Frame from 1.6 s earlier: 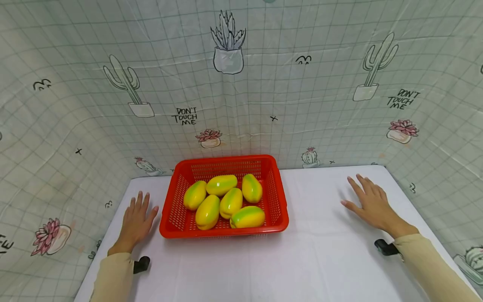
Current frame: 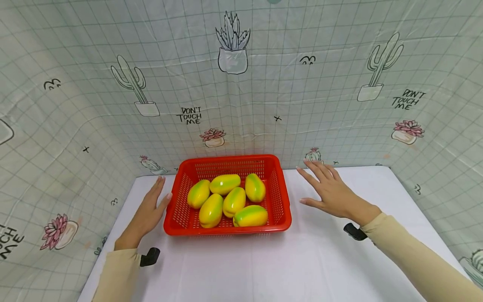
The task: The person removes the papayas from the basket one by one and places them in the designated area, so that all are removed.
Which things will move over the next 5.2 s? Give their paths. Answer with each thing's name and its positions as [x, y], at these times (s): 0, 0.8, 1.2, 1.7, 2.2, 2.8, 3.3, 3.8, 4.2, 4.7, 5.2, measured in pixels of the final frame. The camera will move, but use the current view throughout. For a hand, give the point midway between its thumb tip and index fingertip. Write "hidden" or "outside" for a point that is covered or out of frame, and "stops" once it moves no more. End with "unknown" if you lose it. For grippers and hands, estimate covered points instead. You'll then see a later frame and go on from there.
left hand: [172, 186] [176, 192] stops
right hand: [301, 184] [283, 188] [275, 193] [264, 201] [255, 209] [252, 217] [254, 218] [256, 218] [254, 220] [256, 217] [255, 215]

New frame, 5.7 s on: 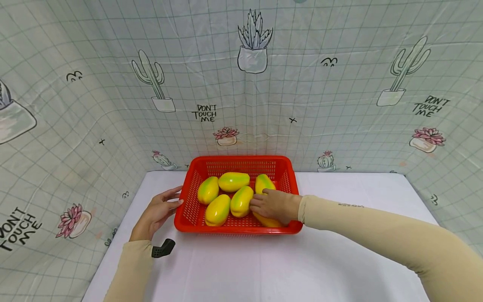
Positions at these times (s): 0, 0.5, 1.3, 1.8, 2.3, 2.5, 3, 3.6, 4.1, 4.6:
yellow-green papaya: [268, 219] [268, 213] [288, 197] [311, 184] [326, 186] [329, 187] [329, 190] stops
right hand: [268, 214] [269, 210] [286, 195] [310, 185] [325, 185] [328, 186] [328, 188] [325, 190] stops

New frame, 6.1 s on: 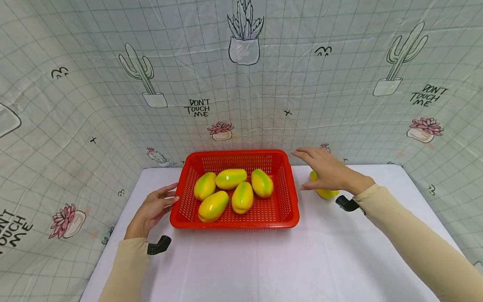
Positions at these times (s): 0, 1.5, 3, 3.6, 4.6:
yellow-green papaya: [262, 183] [262, 183] [261, 188] [263, 185] [286, 171]
right hand: [297, 170] [256, 181] [262, 187] [262, 186] [284, 175]

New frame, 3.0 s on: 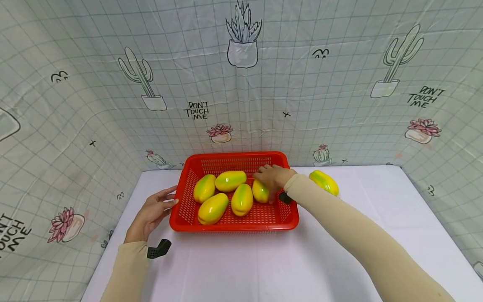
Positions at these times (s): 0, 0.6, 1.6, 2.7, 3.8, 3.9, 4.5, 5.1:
yellow-green papaya: [260, 190] [262, 187] [285, 172] [327, 179] [356, 190] [356, 190] [353, 190] [349, 188]
right hand: [262, 189] [261, 188] [283, 176] [323, 182] [352, 191] [353, 191] [349, 190] [345, 189]

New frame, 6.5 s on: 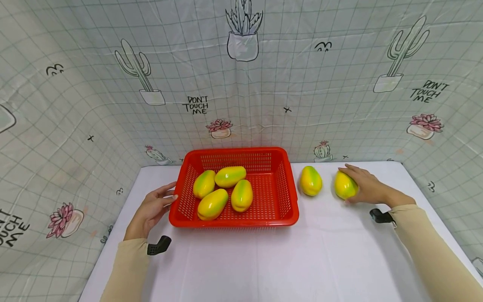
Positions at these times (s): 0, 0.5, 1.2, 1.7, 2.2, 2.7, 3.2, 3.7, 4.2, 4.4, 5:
yellow-green papaya: [346, 185] [341, 186] [344, 186] [348, 185] [338, 182] [328, 179] stops
right hand: [341, 186] [337, 185] [333, 185] [339, 184] [330, 181] [321, 178] [323, 178] [322, 168] [291, 164] [276, 169] [256, 179]

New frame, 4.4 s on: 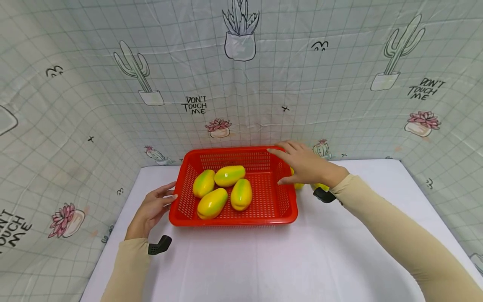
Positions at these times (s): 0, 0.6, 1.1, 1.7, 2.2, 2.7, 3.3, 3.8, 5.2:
yellow-green papaya: [241, 195] [241, 195] [241, 195] [240, 195] [239, 196] [240, 197] [246, 191] [270, 172] [346, 183]
right hand: [275, 167] [255, 178] [248, 184] [244, 189] [241, 195] [240, 196] [247, 191] [271, 175] [345, 186]

